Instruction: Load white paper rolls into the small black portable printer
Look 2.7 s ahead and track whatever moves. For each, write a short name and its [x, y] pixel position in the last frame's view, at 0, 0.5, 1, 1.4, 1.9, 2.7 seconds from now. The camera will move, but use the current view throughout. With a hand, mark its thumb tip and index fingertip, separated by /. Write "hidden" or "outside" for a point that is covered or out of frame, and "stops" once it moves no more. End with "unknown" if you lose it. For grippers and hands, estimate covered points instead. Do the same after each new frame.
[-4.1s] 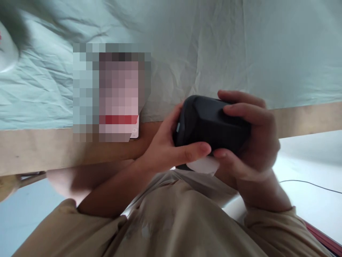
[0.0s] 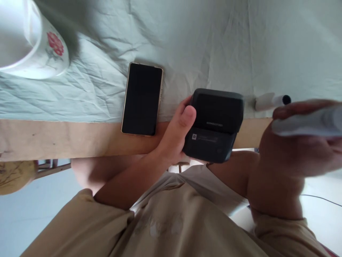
small black portable printer: [214, 126] [220, 124] [222, 128] [218, 129] stops
thick white paper roll with narrow core: [309, 123] [296, 121] [283, 119] [241, 118] [231, 116] [221, 131]
left hand: [194, 99]/[200, 97] [213, 113]/[205, 99] [213, 115]/[207, 100] [216, 119]/[205, 98] [220, 121]/[205, 100] [220, 143]/[204, 98]

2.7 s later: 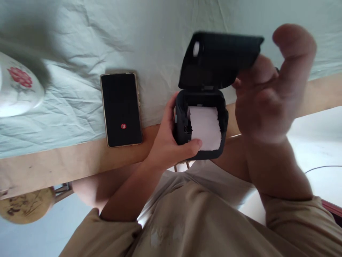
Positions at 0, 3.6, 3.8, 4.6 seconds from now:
thick white paper roll with narrow core: [204, 125] [233, 95] stops
thin white paper roll with wide core: hidden hidden [235, 113] [204, 124]
left hand: [204, 139]/[181, 93] [190, 112]/[187, 106] [196, 114]/[188, 105] [202, 136]/[180, 95]

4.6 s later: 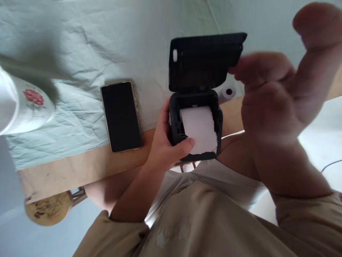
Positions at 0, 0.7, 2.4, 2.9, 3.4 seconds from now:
small black portable printer: [196, 124] [196, 128] [204, 127] [193, 124] [192, 123]
thin white paper roll with wide core: [198, 125] [198, 153] [211, 127] [288, 68] [254, 74]
left hand: [196, 137]/[174, 97] [187, 136]/[181, 103] [199, 136]/[189, 102] [181, 114]/[180, 103] [179, 115]/[180, 101]

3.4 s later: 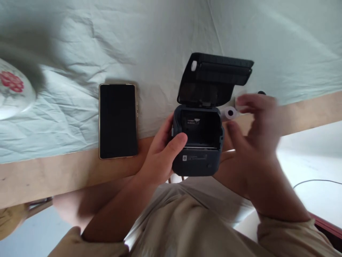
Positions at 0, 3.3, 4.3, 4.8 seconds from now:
small black portable printer: [197, 138] [205, 143] [199, 138] [199, 139]
thick white paper roll with narrow core: [230, 113] [206, 138] [223, 112] [226, 112]
thin white paper roll with wide core: [251, 101] [251, 101] [251, 101] [246, 96]
left hand: [188, 130]/[186, 115] [198, 138]/[191, 117] [187, 128]/[188, 118] [188, 129]/[187, 123]
right hand: [229, 121]/[236, 100] [225, 132]/[227, 133] [213, 122]/[217, 108] [238, 106]/[245, 86]

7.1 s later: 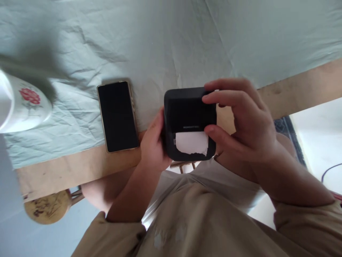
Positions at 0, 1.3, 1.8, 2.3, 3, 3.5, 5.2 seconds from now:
small black portable printer: [190, 124] [195, 129] [197, 131] [193, 128] [188, 123] [191, 127] [193, 127]
thick white paper roll with narrow core: [220, 92] [220, 92] [220, 92] [220, 92] [221, 89] hidden [198, 147]
thin white paper roll with wide core: [191, 141] [198, 126] [222, 132] [276, 71] [256, 74] stops
left hand: [162, 108]/[174, 107] [182, 122]/[183, 105] [182, 123]/[184, 103] [175, 114]/[181, 105] [165, 108]/[175, 107] [175, 120]/[177, 103] [164, 112]/[178, 111]
right hand: [205, 129]/[202, 105] [214, 121]/[208, 120] [218, 144]/[220, 123] [244, 83]/[255, 68] [212, 102]/[215, 67] unknown

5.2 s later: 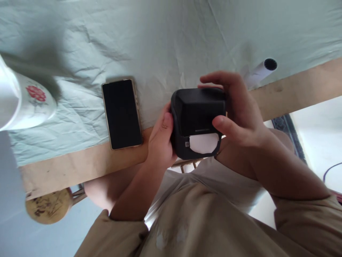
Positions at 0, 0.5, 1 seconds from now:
thick white paper roll with narrow core: [204, 142] [205, 121] [204, 119]
left hand: [170, 107]/[182, 107] [185, 114]/[184, 103] [197, 127]/[191, 100]
right hand: [210, 126]/[201, 82] [211, 119]/[214, 86] [211, 125]/[210, 124]

